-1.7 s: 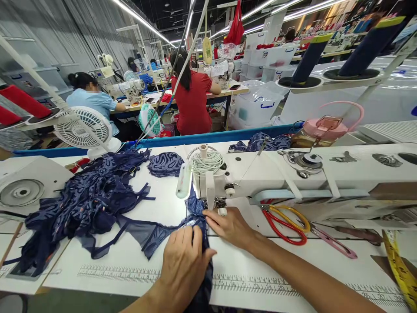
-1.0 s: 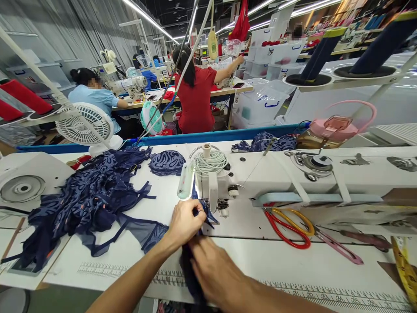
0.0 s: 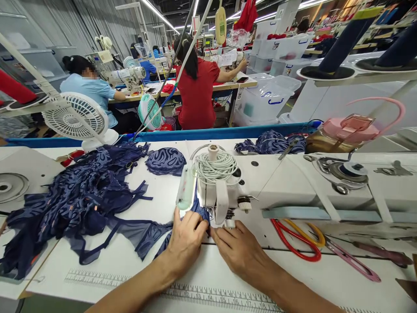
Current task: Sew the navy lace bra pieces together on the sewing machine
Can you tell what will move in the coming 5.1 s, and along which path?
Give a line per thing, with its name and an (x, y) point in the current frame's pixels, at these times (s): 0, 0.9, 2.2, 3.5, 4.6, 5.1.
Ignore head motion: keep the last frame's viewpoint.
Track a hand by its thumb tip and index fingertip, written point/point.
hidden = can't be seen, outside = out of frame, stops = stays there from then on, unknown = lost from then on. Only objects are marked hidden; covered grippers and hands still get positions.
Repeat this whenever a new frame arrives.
left hand: (195, 224)/(209, 221) (200, 220)/(204, 219) (201, 215)/(203, 220) (200, 210)/(201, 216) stops
right hand: (223, 235)/(212, 233) (226, 232)/(207, 218) stops

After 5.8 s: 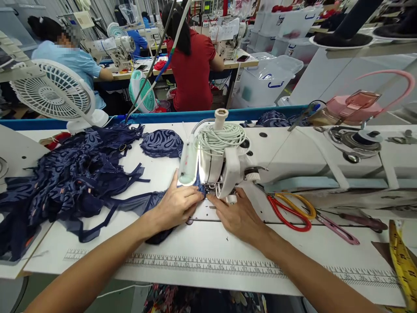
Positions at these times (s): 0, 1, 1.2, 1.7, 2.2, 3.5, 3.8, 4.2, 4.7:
navy lace bra: (192, 193) (166, 196) (163, 198) (164, 203) (163, 230) (165, 250) (168, 247) (175, 247) (180, 253)
left hand: (196, 201)/(203, 202) (191, 195)/(202, 192) (193, 196)/(203, 195) (176, 185)/(176, 190) (163, 228)/(164, 229) (172, 239)/(179, 233) (172, 234)/(176, 236) (170, 235)/(171, 229) (176, 236)/(176, 244)
right hand: (221, 204)/(208, 195) (237, 196)/(227, 200) (236, 196)/(227, 202) (224, 201)/(220, 205) (174, 236)/(182, 208) (185, 233)/(183, 241) (182, 227)/(184, 236) (188, 224)/(188, 230) (191, 229)/(185, 232)

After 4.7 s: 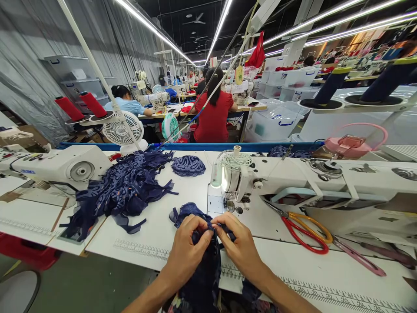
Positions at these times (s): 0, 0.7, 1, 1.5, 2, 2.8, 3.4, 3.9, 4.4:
navy lace bra: (210, 241) (210, 244) (211, 245) (213, 246) (211, 246) (170, 204) (190, 208) (195, 197) (195, 195)
left hand: (207, 228)/(207, 234) (210, 229)/(214, 231) (211, 228)/(215, 228) (212, 232)/(218, 233) (210, 225)/(212, 229) (161, 185)/(161, 184) (213, 226)/(216, 234) (219, 214)/(225, 216) (221, 209)/(227, 213)
right hand: (218, 224)/(214, 226) (218, 229)/(216, 231) (221, 232)/(215, 233) (223, 231)/(216, 235) (225, 245)/(226, 243) (172, 185)/(171, 185) (224, 217)/(216, 217) (244, 214)/(231, 210) (244, 213)/(236, 215)

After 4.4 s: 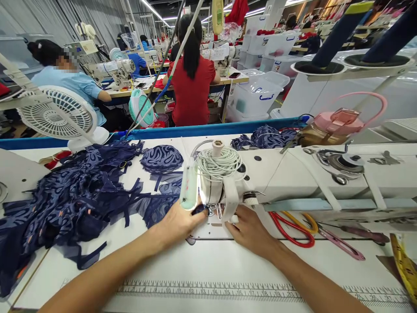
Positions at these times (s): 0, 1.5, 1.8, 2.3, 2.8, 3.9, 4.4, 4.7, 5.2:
left hand: (201, 215)/(208, 217) (195, 222)/(207, 218) (196, 222)/(207, 219) (197, 222)/(207, 219) (196, 223)/(207, 218) (201, 224)/(208, 218) (200, 217)/(207, 216) (198, 216)/(206, 217) (195, 217)/(205, 217)
right hand: (228, 216)/(218, 217) (217, 216)/(210, 212) (216, 216)/(210, 213) (217, 215)/(211, 214) (218, 218)/(210, 215) (231, 208)/(235, 218) unknown

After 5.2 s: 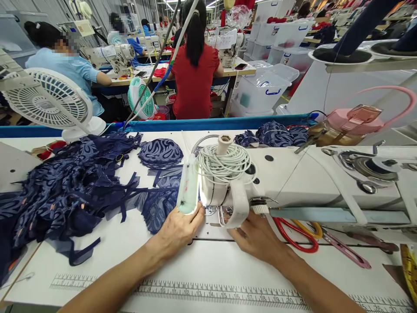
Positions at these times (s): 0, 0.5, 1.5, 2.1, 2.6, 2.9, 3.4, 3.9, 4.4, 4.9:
navy lace bra: (166, 198) (163, 201) (170, 252) (208, 301) (206, 309) (199, 297) (171, 305) (178, 298) (177, 292) (176, 295)
left hand: (193, 216)/(204, 216) (190, 215)/(202, 214) (165, 251)/(169, 259) (206, 285)/(205, 274) (207, 297)/(204, 275) (194, 276)/(196, 270) (151, 293)/(161, 291) (163, 274)/(167, 277) (167, 264)/(170, 268) (160, 267)/(166, 271)
right hand: (234, 220)/(231, 226) (238, 214)/(227, 216) (190, 263)/(180, 258) (220, 293)/(209, 267) (215, 294)/(217, 284) (212, 302)/(213, 301) (185, 287)/(173, 290) (194, 285)/(184, 278) (193, 275)/(187, 279) (183, 277)/(177, 278)

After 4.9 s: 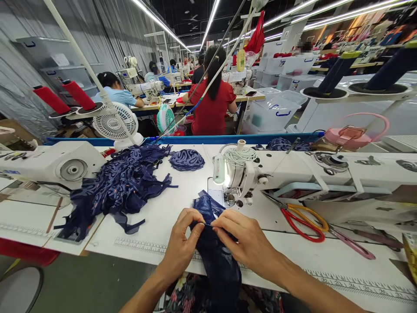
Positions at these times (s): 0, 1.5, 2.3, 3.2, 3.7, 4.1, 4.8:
navy lace bra: (212, 239) (215, 225) (218, 224) (218, 209) (223, 208) (225, 208) (227, 207)
left hand: (201, 222)/(205, 227) (221, 215)/(226, 208) (223, 210)/(226, 205) (216, 217)/(216, 208) (210, 204)/(221, 201) (218, 209)/(229, 209) (218, 208)/(230, 206)
right hand: (217, 228)/(212, 231) (233, 213)/(226, 207) (235, 209)/(235, 215) (267, 257)/(250, 247) (256, 219)/(236, 214) (251, 223)/(230, 217) (249, 222)/(230, 215)

